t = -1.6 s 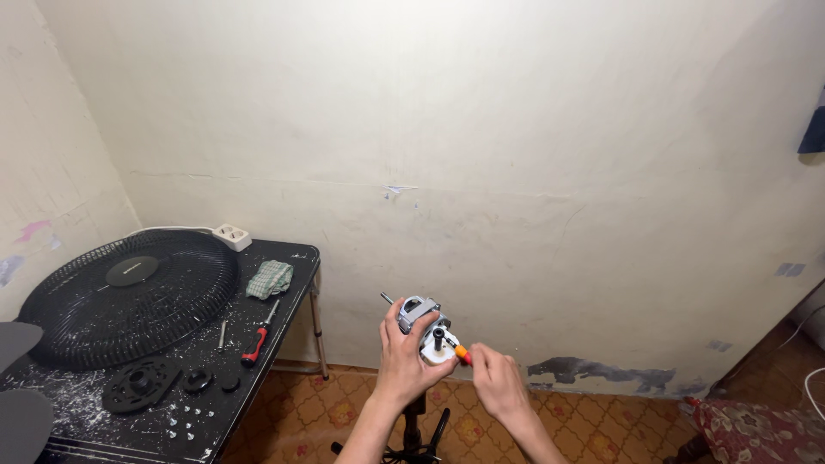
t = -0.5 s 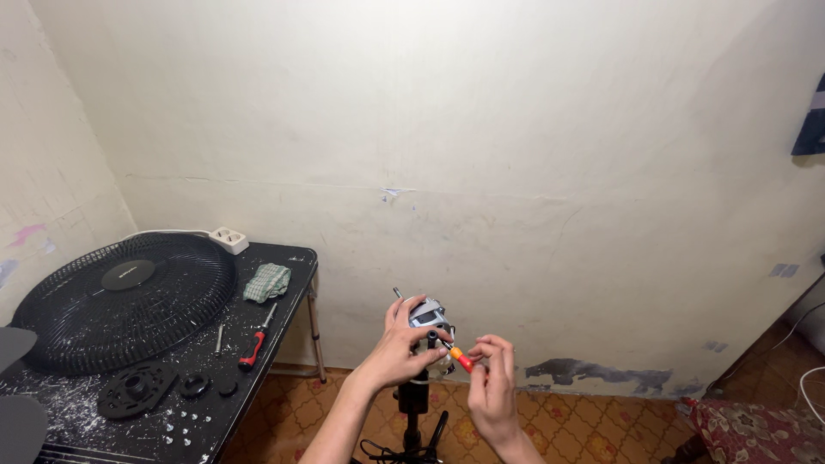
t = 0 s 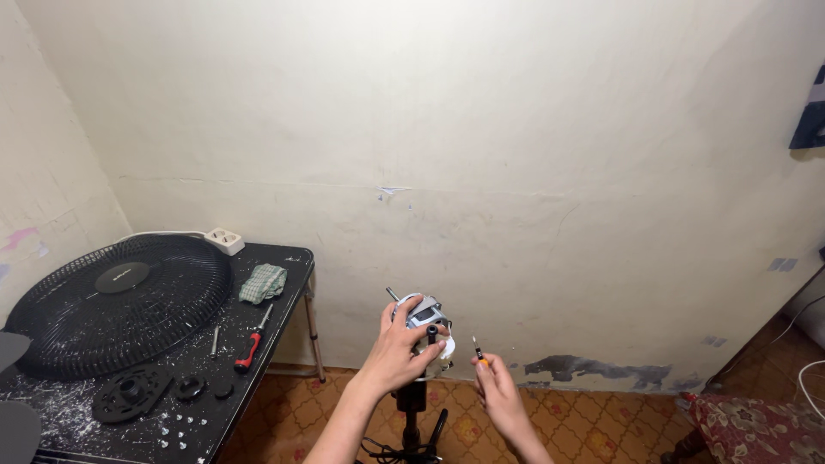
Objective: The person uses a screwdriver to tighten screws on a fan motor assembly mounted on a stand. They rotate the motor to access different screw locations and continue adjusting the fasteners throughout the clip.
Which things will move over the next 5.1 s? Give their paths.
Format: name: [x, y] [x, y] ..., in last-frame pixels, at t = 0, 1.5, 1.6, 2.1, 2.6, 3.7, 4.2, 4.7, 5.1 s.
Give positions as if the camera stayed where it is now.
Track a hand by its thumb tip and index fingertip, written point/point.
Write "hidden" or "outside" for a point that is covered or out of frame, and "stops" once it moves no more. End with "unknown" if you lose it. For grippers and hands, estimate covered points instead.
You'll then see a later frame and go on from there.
red and orange screwdriver: [483, 362] [458, 373] [454, 375] [444, 363] [444, 362] [448, 352] stops
left hand: [444, 349]/[444, 334] [429, 371]/[408, 305] [429, 370]/[399, 300] [436, 372]/[399, 305] [433, 369]/[400, 305] [439, 360]/[399, 305] stops
right hand: [477, 363]/[469, 360] [465, 379]/[446, 378] [462, 378]/[442, 383] [451, 363]/[438, 376] [453, 364]/[442, 379] [463, 359]/[471, 353] [474, 376]/[470, 360] [458, 387]/[469, 381] [459, 372]/[464, 348]

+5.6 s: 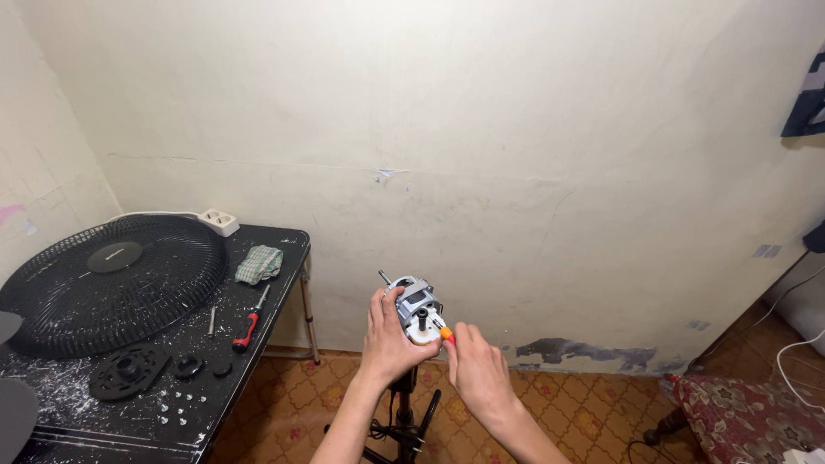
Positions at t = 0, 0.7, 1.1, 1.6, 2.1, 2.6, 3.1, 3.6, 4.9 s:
red and orange screwdriver: [447, 334] [449, 327] [468, 341] [476, 324] [443, 286] [440, 291] [454, 330] [441, 338] [457, 346]
left hand: [438, 341]/[398, 287] [440, 342]/[399, 287] [434, 349]/[405, 291] [432, 348]/[411, 294] [430, 348]/[394, 305] [429, 361]/[409, 352] [429, 364]/[416, 349] [424, 363]/[419, 352] [430, 361]/[424, 349]
right hand: [447, 341]/[457, 341] [452, 334]/[456, 329] [452, 336]/[445, 345] [457, 314]/[460, 327] [422, 323]/[418, 283] [419, 315]/[415, 284] [426, 348]/[434, 315] [418, 356]/[434, 327] [443, 348]/[435, 350]

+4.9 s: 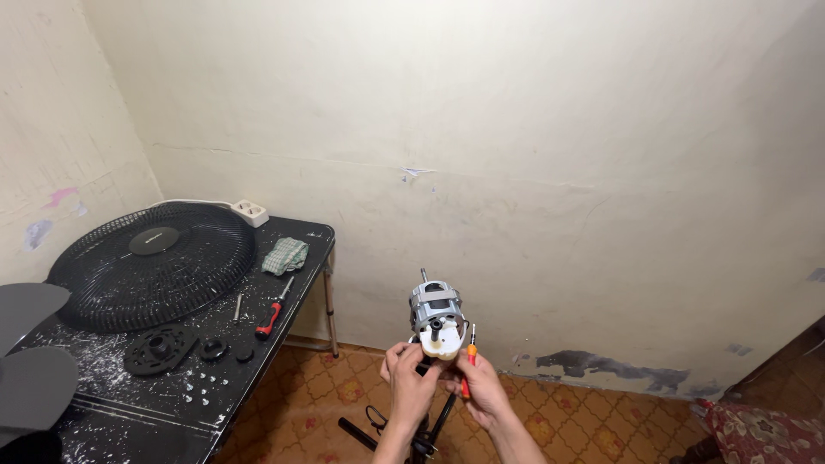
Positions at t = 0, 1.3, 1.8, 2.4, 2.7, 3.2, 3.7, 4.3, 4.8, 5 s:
red and orange screwdriver: [470, 352] [472, 302] [469, 316] [480, 309] [478, 311] [500, 329] [496, 358] [492, 355] [490, 352] [489, 348]
fan motor assembly with white gearbox: [437, 316] [426, 316] [425, 310] [435, 311] [437, 314] [445, 317] [462, 320] stops
left hand: [442, 365]/[436, 352] [446, 347]/[396, 298] [425, 354]/[397, 286] [442, 361]/[411, 332] [440, 360]/[412, 339] [439, 362]/[421, 293] [477, 368]/[457, 297] [482, 361]/[474, 305] stops
right hand: [457, 353]/[448, 354] [450, 327]/[460, 307] [432, 332]/[449, 309] [446, 324]/[461, 299] [452, 326]/[456, 299] [476, 327]/[484, 313] [500, 357]/[486, 368] [502, 350]/[481, 363] [499, 348]/[481, 362] [494, 349]/[487, 361]

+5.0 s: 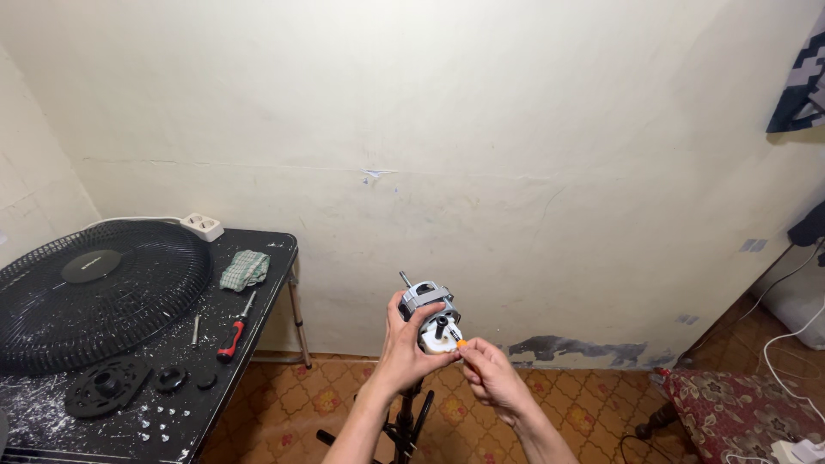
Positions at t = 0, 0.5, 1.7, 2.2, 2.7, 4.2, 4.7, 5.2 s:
red and orange screwdriver: [462, 344] [468, 327] [465, 320] [481, 321] [470, 309] [444, 301] [437, 304] [432, 304]
fan motor assembly with white gearbox: [429, 314] [426, 310] [426, 309] [424, 308] [421, 307] [405, 303] [396, 301] [396, 297]
left hand: [458, 355]/[441, 304] [463, 335]/[436, 297] [463, 334]/[435, 296] [458, 338]/[432, 295] [453, 343]/[429, 294] [418, 354]/[377, 306] [397, 331]/[367, 303] [388, 337]/[373, 313]
right hand: [466, 345]/[461, 358] [463, 333]/[478, 333] [465, 327]/[462, 306] [461, 312]/[460, 317] [448, 311]/[449, 317] [413, 316]/[424, 277] [405, 317]/[422, 279] [397, 316]/[427, 278]

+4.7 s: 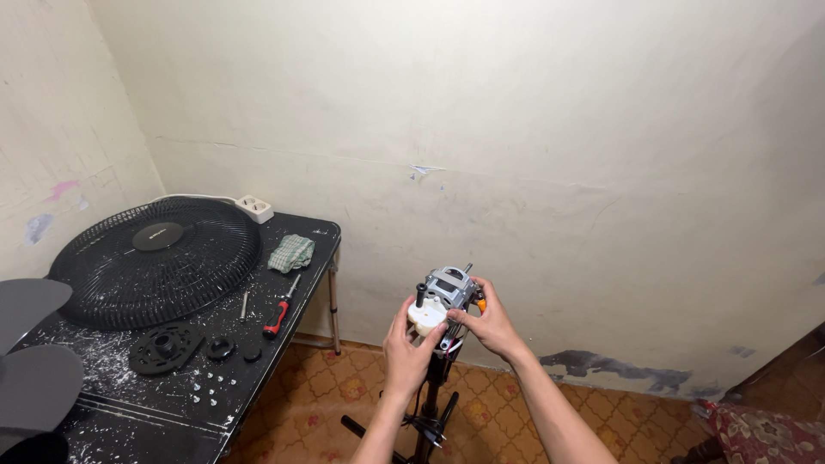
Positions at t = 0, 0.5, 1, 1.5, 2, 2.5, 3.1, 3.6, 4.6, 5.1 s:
red and orange screwdriver: [481, 304] [476, 304] [486, 307] [493, 317] [492, 316] [499, 316] [492, 300] [494, 309] [513, 329] [503, 340]
fan motor assembly with white gearbox: [441, 296] [439, 293] [446, 299] [451, 319] [452, 314] [460, 311] [455, 312] stops
left hand: [441, 326]/[413, 295] [429, 331]/[415, 306] [432, 336]/[422, 311] [433, 335]/[421, 307] [428, 313]/[426, 287] [459, 382]/[446, 336] [473, 368]/[445, 340] [471, 374]/[450, 350] [465, 370]/[461, 354] [464, 369]/[463, 354]
right hand: [448, 314]/[466, 278] [441, 312]/[472, 278] [450, 317]/[471, 278] [466, 337]/[470, 291] [463, 335]/[468, 291] [476, 327]/[481, 288] [480, 318]/[462, 274] [478, 324]/[465, 280] [478, 319]/[482, 321] [474, 333]/[470, 324]

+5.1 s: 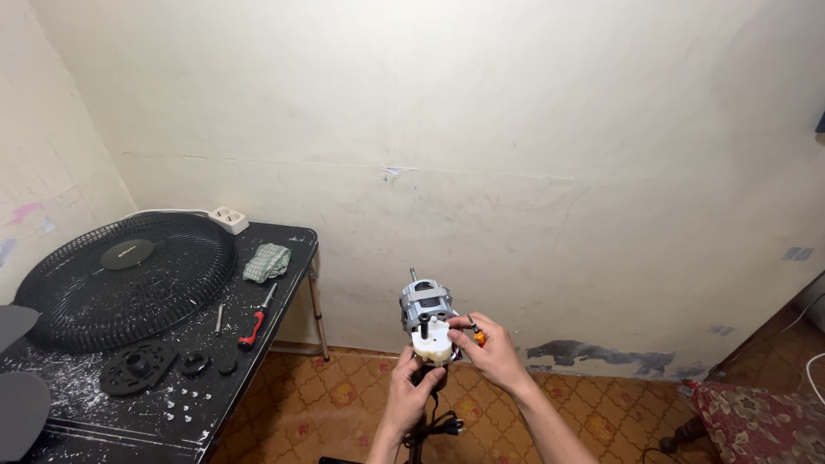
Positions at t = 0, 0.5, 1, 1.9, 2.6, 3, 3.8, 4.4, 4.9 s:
red and orange screwdriver: [480, 338] [473, 339] [468, 339] [470, 341] [467, 340] [467, 340] [466, 338] [484, 330] [465, 300]
right hand: [450, 334]/[447, 324] [439, 354]/[441, 332] [436, 356]/[445, 332] [441, 353]/[443, 338] [439, 352]/[442, 338] [438, 351]/[439, 336] [439, 349]/[435, 332] [451, 338]/[458, 321] [438, 327]/[436, 285]

